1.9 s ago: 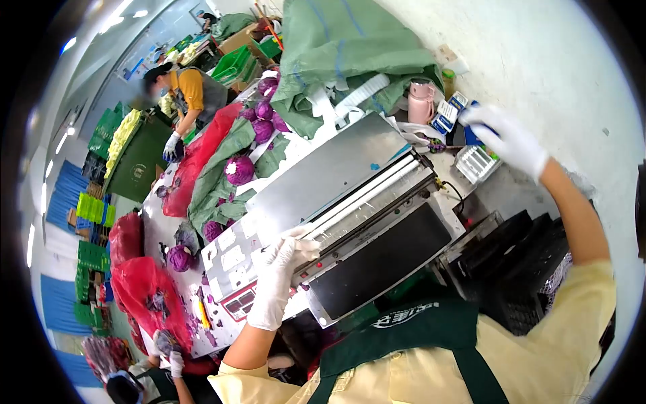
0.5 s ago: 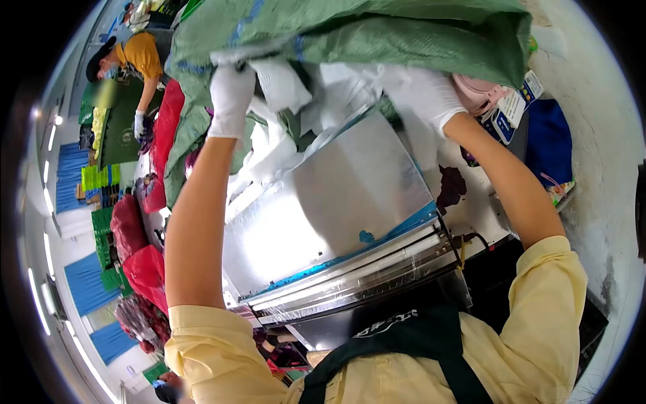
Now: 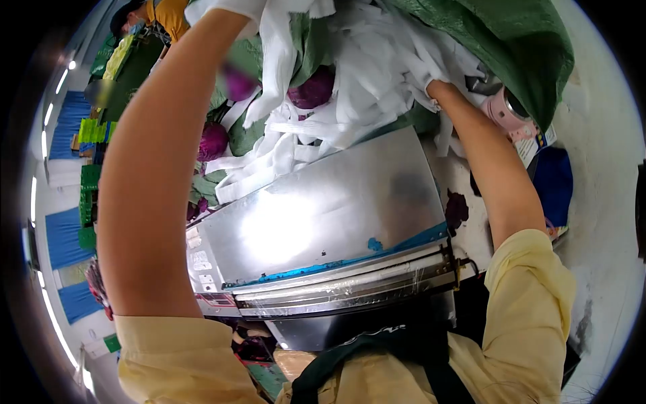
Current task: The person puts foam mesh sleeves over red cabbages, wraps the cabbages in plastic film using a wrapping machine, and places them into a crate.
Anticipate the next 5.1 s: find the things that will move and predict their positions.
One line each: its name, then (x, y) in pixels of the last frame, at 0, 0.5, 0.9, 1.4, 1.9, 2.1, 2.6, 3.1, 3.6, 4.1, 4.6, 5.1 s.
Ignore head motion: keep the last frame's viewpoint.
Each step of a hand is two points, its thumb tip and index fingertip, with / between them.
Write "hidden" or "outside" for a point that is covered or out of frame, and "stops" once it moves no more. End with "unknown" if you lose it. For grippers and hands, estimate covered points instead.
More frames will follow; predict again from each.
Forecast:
green woven sack: (434, 26) (457, 15) outside outside outside outside stops
bunch of white foam sleeves: (262, 189) (312, 86) (291, 99) (195, 144) (236, 130) (231, 131) (261, 146) stops
white foam mesh sleeve: hidden hidden hidden hidden hidden hidden hidden hidden (183, 315) (238, 402) (210, 378) (168, 328)

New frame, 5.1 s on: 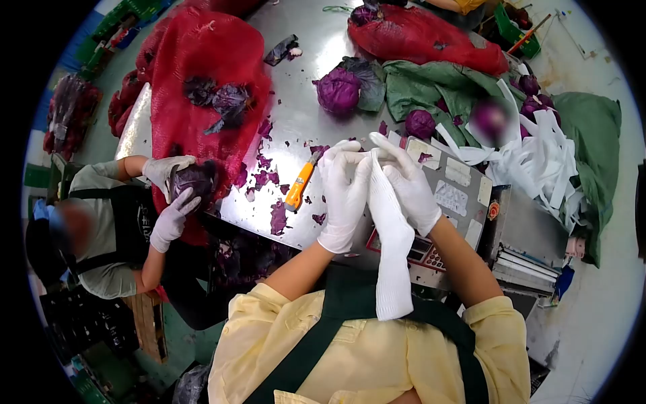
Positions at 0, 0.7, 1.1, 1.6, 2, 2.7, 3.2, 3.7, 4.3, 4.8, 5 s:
white foam mesh sleeve: (392, 237) (344, 124) (343, 104) (371, 211) (392, 200) (461, 78) (436, 80) stops
red cabbage: (338, 91) (338, 91) (345, 97) (366, 188) (413, 195) (469, 78) (439, 79) (432, 81) stops
white foam mesh sleeve: hidden hidden hidden hidden hidden (503, 129) (489, 125) (511, 112) (541, 183) (546, 126) (515, 124)
left hand: (369, 163)/(364, 161) (317, 88)/(312, 89) (322, 75)/(327, 84) (333, 131)/(375, 148) (382, 138)/(409, 137) (482, 53)/(493, 66) (454, 58)/(445, 59) (479, 79)/(468, 63) (506, 121)/(505, 120) (520, 105)/(520, 107) (493, 102)/(488, 100)
right hand: (381, 167)/(375, 151) (377, 111)/(379, 106) (368, 80)/(362, 89) (409, 158)/(386, 159) (444, 223)/(453, 171) (533, 105)/(528, 104) (493, 141)/(493, 138) (498, 111)/(490, 110) (527, 145)/(514, 144) (535, 125)/(528, 115) (510, 128)/(505, 129)

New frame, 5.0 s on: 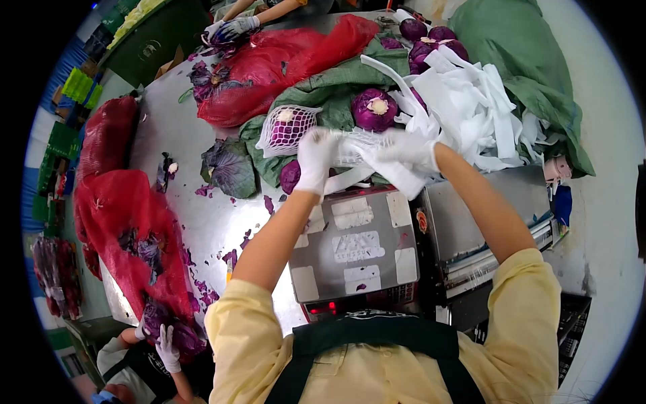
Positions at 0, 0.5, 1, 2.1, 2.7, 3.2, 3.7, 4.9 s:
white foam mesh sleeve: (368, 157) (368, 108) (306, 285) (267, 366) (340, 263) (351, 164) (320, 144) (323, 220)
red cabbage: (373, 110) (370, 114) (330, 274) (271, 353) (340, 247) (351, 165) (320, 145) (323, 220)
red cabbage: hidden hidden hidden hidden (422, 59) (422, 59) (422, 59) (346, 217)
left hand: (338, 135)/(333, 135) (346, 90)/(359, 106) (255, 241)/(298, 237) (233, 368)/(242, 351) (281, 350)/(278, 326) (324, 143)/(323, 138) (358, 136)/(351, 122) (327, 205)/(322, 177)
right hand: (375, 156)/(374, 155) (376, 90)/(367, 98) (336, 280)/(342, 257) (312, 383)/(291, 365) (324, 306)/(318, 266) (364, 142)/(339, 147) (409, 82)/(408, 79) (352, 172)/(339, 195)

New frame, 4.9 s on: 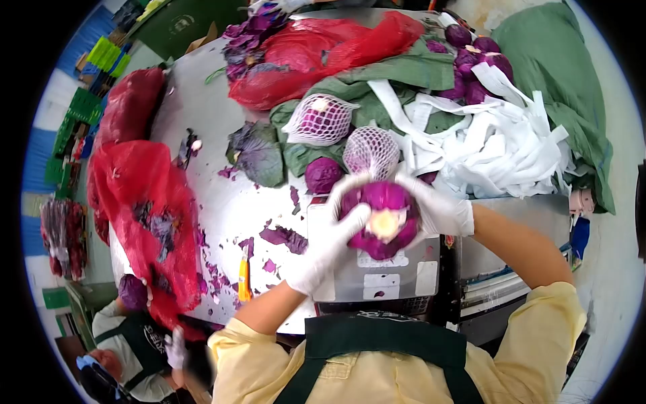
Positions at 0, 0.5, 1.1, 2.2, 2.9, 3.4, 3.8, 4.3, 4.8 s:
white foam mesh sleeve: hidden hidden (422, 130) (365, 241) (343, 323) (294, 330) (313, 361) (330, 256) (338, 273)
red cabbage: (382, 218) (382, 315) (370, 300) (328, 276) (328, 276) (328, 276) (328, 276) (328, 276) (329, 310)
left hand: (369, 206)/(365, 175) (371, 335)/(360, 306) (341, 309)/(349, 295) (254, 290)/(284, 258) (269, 292)/(276, 288) (304, 333)/(303, 317) (307, 348)/(312, 350) (267, 283)/(267, 276) (301, 297)/(310, 287)
right hand: (398, 174)/(378, 194) (429, 187)/(431, 162) (456, 166)/(457, 153) (374, 325)/(384, 311) (351, 346)/(338, 346) (316, 343)/(312, 328) (334, 348)/(326, 333) (360, 295)/(367, 295) (351, 290)/(341, 286)

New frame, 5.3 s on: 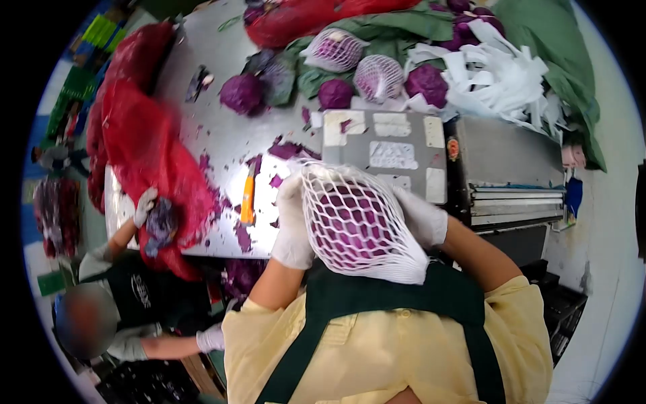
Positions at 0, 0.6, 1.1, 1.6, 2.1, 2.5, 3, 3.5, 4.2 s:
white foam mesh sleeve: (358, 222) (388, 48) (415, 35) (404, 58) stops
red cabbage: (350, 219) (396, 40) (414, 32) (405, 59) stops
white foam mesh sleeve: hidden (473, 50) (471, 56) (409, 144) (281, 126) (226, 102) (223, 128) (290, 282) (362, 277)
red cabbage: (241, 94) (241, 94) (241, 94) (241, 94) (241, 94) (241, 94) (236, 132) (291, 268) (368, 268)
left hand: (301, 170)/(328, 162) (379, 12)/(406, 22) (416, 11)/(400, 17) (351, 83)/(351, 87) (252, 136)/(257, 135) (200, 111)/(203, 117) (192, 136)/(215, 120) (234, 221)/(273, 224) (259, 303)/(298, 292)
right hand: (381, 177)/(365, 183) (467, 73)/(471, 64) (478, 57)/(483, 58) (364, 84)/(351, 83) (276, 95)/(276, 97) (231, 80)/(239, 82) (222, 92)/(230, 95) (302, 294)/(290, 287) (389, 214)/(356, 214)

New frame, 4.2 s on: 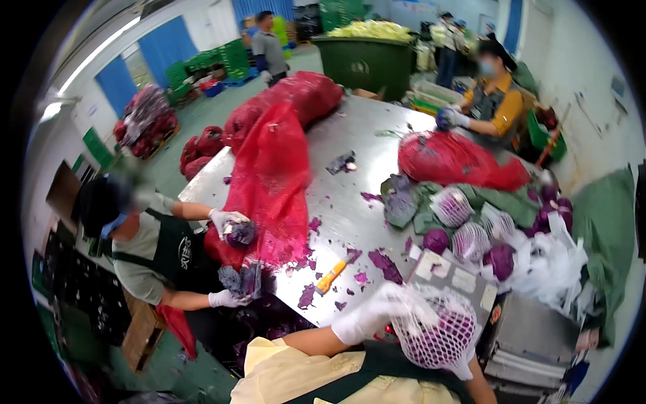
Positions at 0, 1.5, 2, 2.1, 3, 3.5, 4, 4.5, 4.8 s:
white foam mesh sleeve: (499, 224) (507, 216) (495, 238) stops
red cabbage: (499, 225) (507, 215) (495, 238) stops
white foam mesh sleeve: (436, 328) (488, 192) (474, 215) stops
red cabbage: (436, 329) (488, 195) (475, 217) stops
white foam mesh sleeve: hidden hidden hidden hidden (452, 308) (434, 301) (457, 358) (500, 251) (512, 268)
left hand: (404, 300)/(420, 308) (481, 197)/(473, 188) (399, 232)/(404, 226) (315, 211)/(318, 203) (444, 308)/(448, 291) (422, 290)/(422, 279) (451, 294)/(453, 294) (492, 277)/(495, 273) (504, 247)/(503, 251)
right hand: (458, 308)/(440, 301) (512, 227)/(510, 226) (517, 296)/(521, 286) (519, 297)/(523, 285) (451, 297)/(456, 292) (439, 310)/(446, 305) (459, 307)/(456, 289) (523, 274)/(516, 273) (528, 267)/(525, 269)

